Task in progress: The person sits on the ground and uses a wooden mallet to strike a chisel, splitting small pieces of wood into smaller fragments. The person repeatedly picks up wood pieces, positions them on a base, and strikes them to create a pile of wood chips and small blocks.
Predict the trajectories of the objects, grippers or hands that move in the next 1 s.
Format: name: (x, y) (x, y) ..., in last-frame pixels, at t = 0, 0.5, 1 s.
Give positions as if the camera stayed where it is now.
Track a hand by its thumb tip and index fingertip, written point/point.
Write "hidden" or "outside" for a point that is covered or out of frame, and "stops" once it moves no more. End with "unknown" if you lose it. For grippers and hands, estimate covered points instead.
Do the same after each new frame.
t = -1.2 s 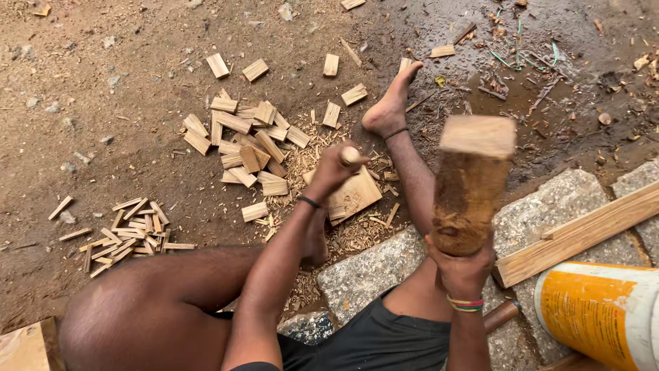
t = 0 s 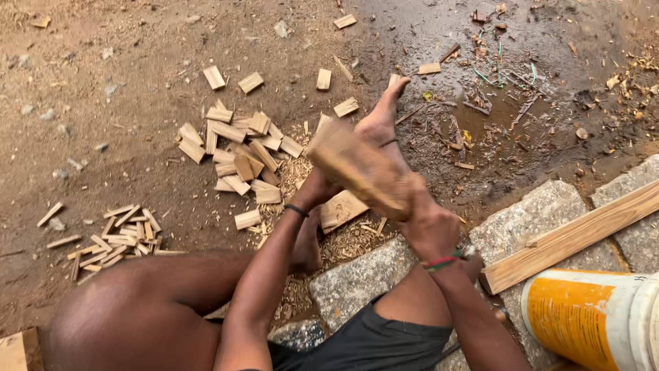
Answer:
wooden mallet: (362, 172) (409, 164) (426, 176)
right hand: (390, 215)/(418, 173) (408, 225)/(453, 186) (408, 229)/(454, 197)

